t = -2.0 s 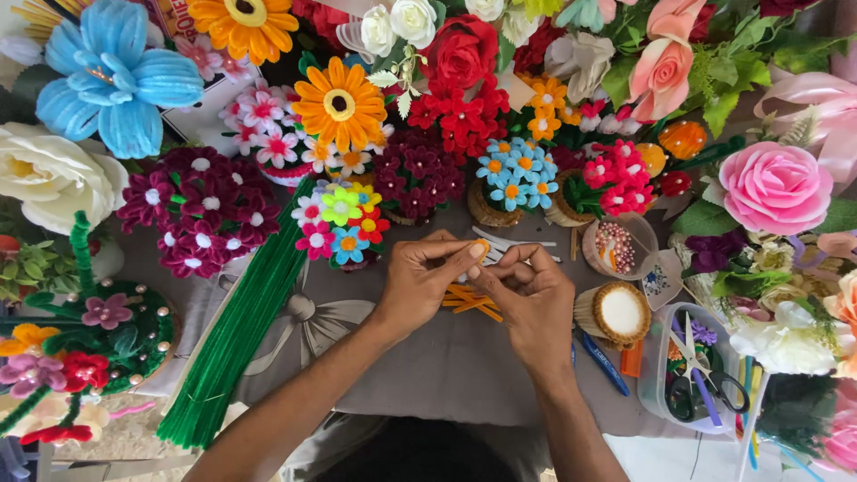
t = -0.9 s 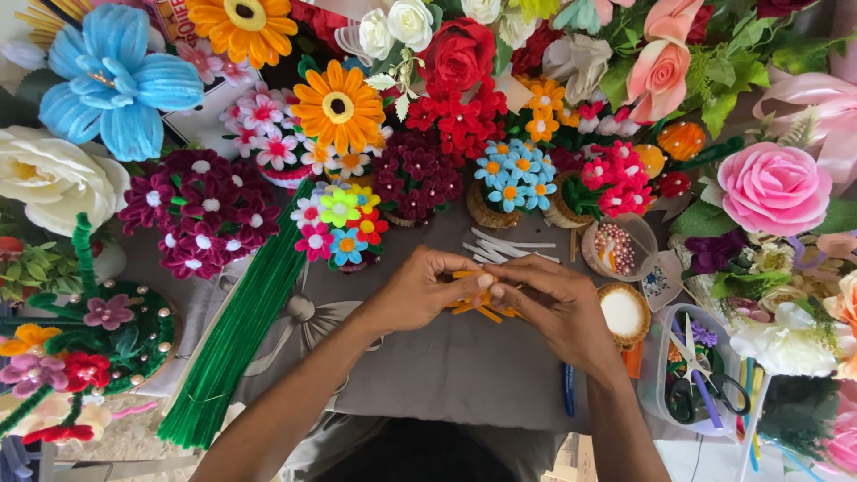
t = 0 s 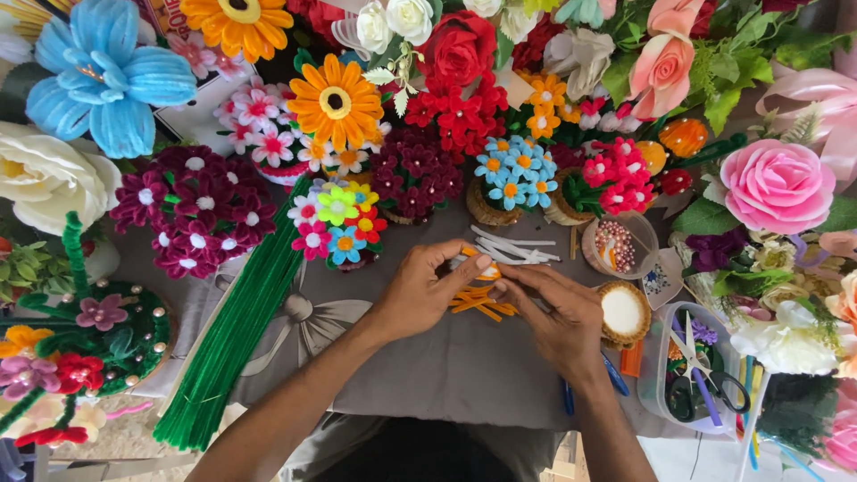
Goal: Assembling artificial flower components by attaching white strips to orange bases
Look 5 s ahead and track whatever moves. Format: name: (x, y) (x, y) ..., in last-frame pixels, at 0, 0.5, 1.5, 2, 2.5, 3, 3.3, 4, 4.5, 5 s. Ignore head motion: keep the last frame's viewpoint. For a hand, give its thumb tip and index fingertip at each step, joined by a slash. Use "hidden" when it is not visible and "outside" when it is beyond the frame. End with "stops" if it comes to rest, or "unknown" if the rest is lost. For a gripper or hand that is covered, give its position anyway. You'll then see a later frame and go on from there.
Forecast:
small bundle of white and orange pipe cleaner strips: (483, 266) (485, 270) (487, 273) (484, 272) (482, 272) (480, 274) (480, 277) (482, 275) (483, 269) (490, 243)
left hand: (487, 263)/(487, 283) (492, 265)/(491, 288) (498, 272)/(494, 290) (492, 276)/(490, 291) (495, 269)/(492, 286) (488, 276)/(480, 293) (478, 260)/(480, 286) (486, 272)/(487, 288) (479, 268)/(484, 279) (492, 255)/(492, 251)
right hand: (496, 286)/(497, 270) (502, 285)/(501, 271) (502, 290)/(503, 276) (498, 286)/(498, 277) (497, 288)/(495, 274) (498, 289)/(491, 278) (506, 287)/(500, 274) (499, 288)/(493, 275) (496, 279)/(489, 268) (498, 265)/(496, 265)

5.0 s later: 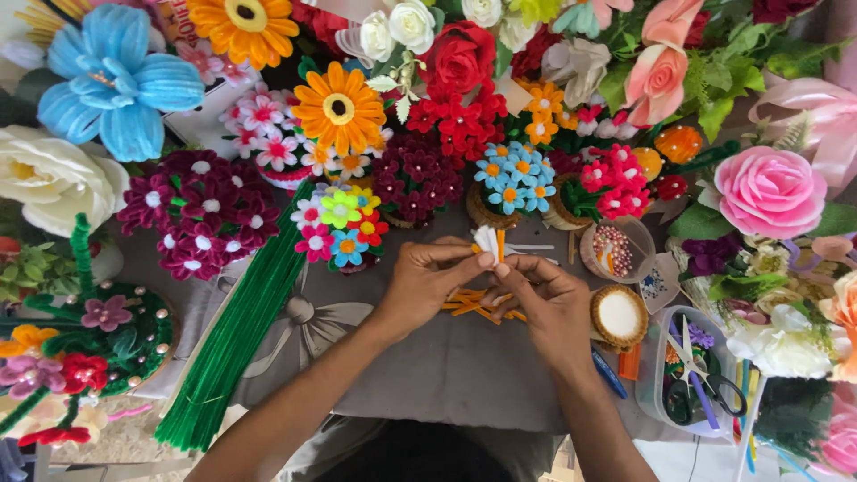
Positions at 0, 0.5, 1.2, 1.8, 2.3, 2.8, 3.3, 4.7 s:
small bundle of white and orange pipe cleaner strips: (489, 246) (476, 243) (485, 262) (493, 266) (479, 259) (488, 251) (493, 244) (487, 261)
left hand: (492, 258)/(491, 254) (485, 255)/(482, 271) (480, 266)/(484, 269) (488, 260)/(498, 273) (477, 261)/(483, 270) (485, 263)/(489, 253) (486, 248)/(486, 215) (485, 262)/(492, 258)
right hand: (497, 268)/(495, 268) (478, 274)/(477, 273) (486, 254)/(483, 255) (496, 279)/(486, 251) (495, 266)/(483, 249) (507, 265)/(501, 251) (502, 264)/(501, 248) (500, 267)/(487, 253)

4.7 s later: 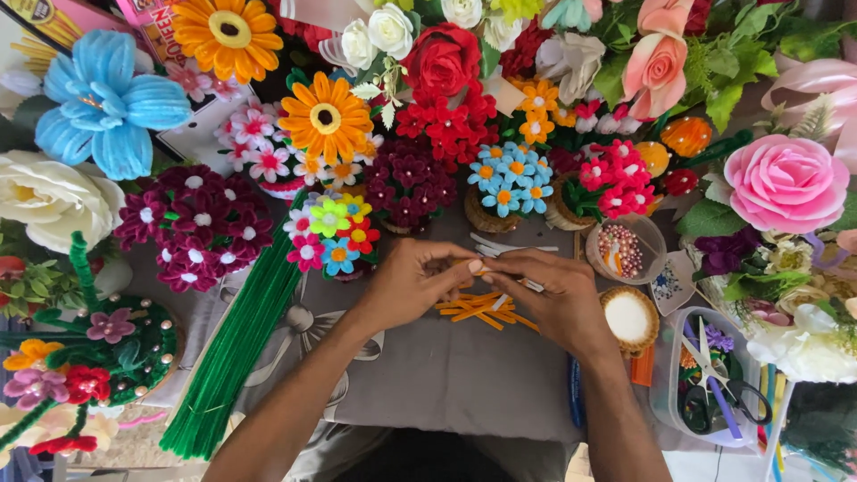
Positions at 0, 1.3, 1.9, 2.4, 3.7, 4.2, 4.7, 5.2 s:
left hand: (478, 267)/(486, 263) (477, 269)/(477, 285) (474, 269)/(472, 291) (471, 277)/(479, 287) (475, 277)/(481, 284) (470, 265)/(482, 268) (471, 262)/(478, 259) (471, 257)/(478, 255)

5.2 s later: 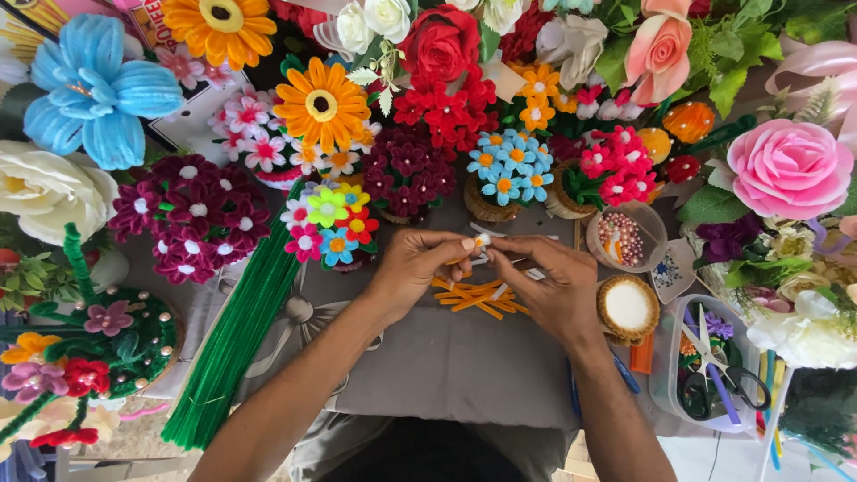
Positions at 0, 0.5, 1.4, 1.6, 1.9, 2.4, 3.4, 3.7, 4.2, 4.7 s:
small bundle of white and orange pipe cleaner strips: (481, 242) (480, 245) (471, 282) (478, 292) (480, 282) (475, 278) (478, 272) (481, 268) (492, 251) (494, 246)
left hand: (470, 246)/(477, 243) (473, 248)/(477, 244) (464, 286)/(454, 300) (471, 297)/(473, 309) (476, 285)/(485, 288) (474, 283)/(482, 286) (479, 281)/(483, 287) (479, 268)/(487, 274) (482, 255)/(487, 260) (483, 250)/(487, 259)
right hand: (497, 252)/(491, 240) (488, 256)/(486, 252) (476, 279)/(482, 279) (482, 290)/(483, 296) (486, 287)/(486, 279) (486, 282)/(479, 274) (487, 275)/(478, 269) (489, 271)/(477, 269) (498, 260)/(489, 254) (496, 253)/(493, 249)

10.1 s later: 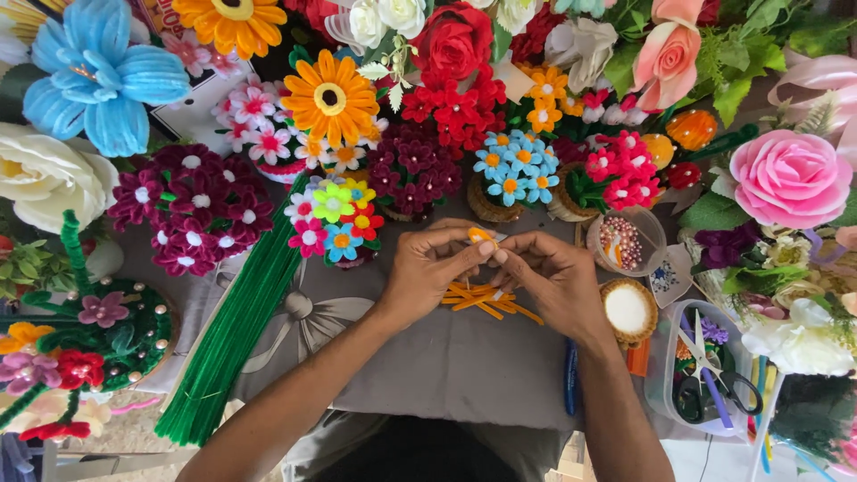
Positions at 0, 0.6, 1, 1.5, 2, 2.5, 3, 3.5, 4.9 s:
small bundle of white and orange pipe cleaner strips: (483, 240) (499, 254) (497, 252) (490, 253) (486, 253) (491, 252) (496, 246) (496, 247) (489, 254)
left hand: (492, 245)/(489, 232) (497, 261)/(501, 256) (494, 257)/(498, 256) (491, 249)/(490, 251) (483, 256)/(480, 258) (492, 252)/(490, 251) (482, 246)/(483, 241) (485, 246)/(489, 246) (492, 260)/(494, 260)

